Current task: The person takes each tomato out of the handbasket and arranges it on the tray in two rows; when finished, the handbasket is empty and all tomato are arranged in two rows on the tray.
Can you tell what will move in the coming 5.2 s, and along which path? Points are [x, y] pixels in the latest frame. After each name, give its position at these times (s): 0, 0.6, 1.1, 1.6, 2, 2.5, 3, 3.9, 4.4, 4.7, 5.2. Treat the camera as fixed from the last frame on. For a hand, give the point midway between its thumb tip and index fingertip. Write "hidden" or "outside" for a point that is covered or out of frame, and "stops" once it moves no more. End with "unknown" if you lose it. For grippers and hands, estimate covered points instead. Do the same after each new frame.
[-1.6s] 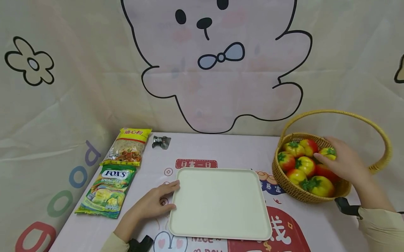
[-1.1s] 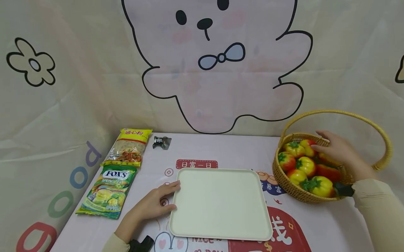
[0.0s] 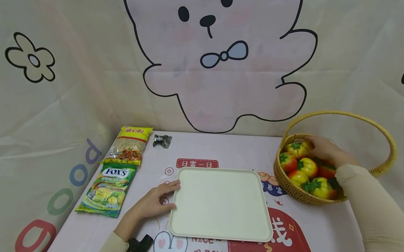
yellow-red tomato: [309, 146] [310, 147] [311, 147] [313, 146] [317, 142] [318, 138] [303, 146] [239, 163] [212, 170] [203, 172] [197, 174]
right hand: [309, 146] [310, 143] [312, 145] [316, 145] [319, 140] [321, 136] [307, 144] [242, 162] [214, 168] [204, 171] [199, 172]

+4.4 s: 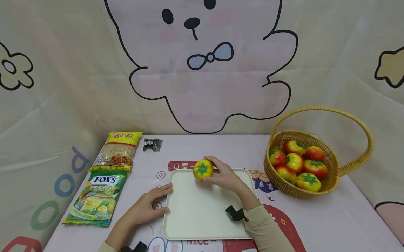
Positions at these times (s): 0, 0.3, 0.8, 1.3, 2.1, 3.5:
yellow-red tomato: [203, 170] [195, 173] [189, 175] stops
right hand: [205, 169] [196, 172] [191, 173] [192, 172] [196, 172] [264, 141]

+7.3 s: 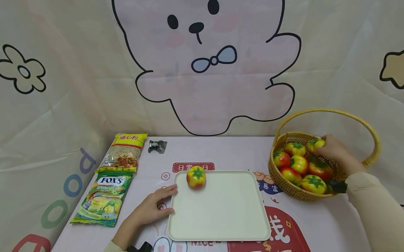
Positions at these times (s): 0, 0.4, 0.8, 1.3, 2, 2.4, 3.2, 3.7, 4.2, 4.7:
yellow-red tomato: [317, 146] [312, 142] [299, 146] [276, 152] [234, 160] [221, 164] [216, 173] [214, 175] stops
right hand: [323, 145] [315, 142] [301, 145] [278, 152] [235, 160] [222, 164] [217, 173] [214, 175] [215, 176] [222, 172]

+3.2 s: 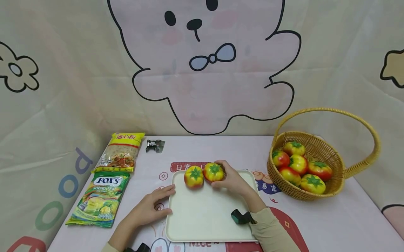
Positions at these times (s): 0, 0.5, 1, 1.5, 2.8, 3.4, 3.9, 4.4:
right hand: [215, 173] [213, 176] [213, 176] [221, 172] [291, 142] [305, 134] [302, 143] unknown

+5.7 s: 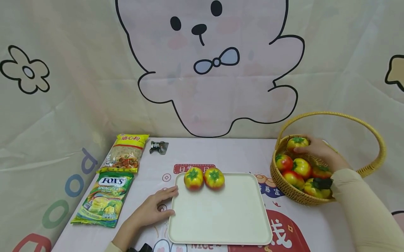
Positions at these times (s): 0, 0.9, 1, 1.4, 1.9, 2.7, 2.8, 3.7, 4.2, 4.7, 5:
yellow-red tomato: [297, 144] [291, 148] [287, 151] [267, 158] [244, 161] [234, 175] [233, 177] stops
right hand: [300, 143] [293, 146] [290, 149] [270, 157] [247, 160] [235, 174] [235, 175] [235, 177] [238, 176] [248, 167] [257, 162]

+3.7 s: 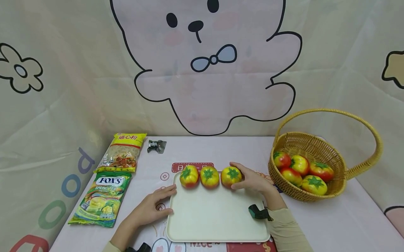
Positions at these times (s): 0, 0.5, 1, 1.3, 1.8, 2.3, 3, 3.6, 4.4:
yellow-red tomato: [300, 165] [300, 165] [300, 165] [300, 165] [300, 165] [300, 165] [299, 164] [301, 161] [304, 153]
right hand: [234, 175] [237, 174] [246, 165] [255, 160] [288, 150] [300, 153] [298, 163] [300, 159] [305, 149]

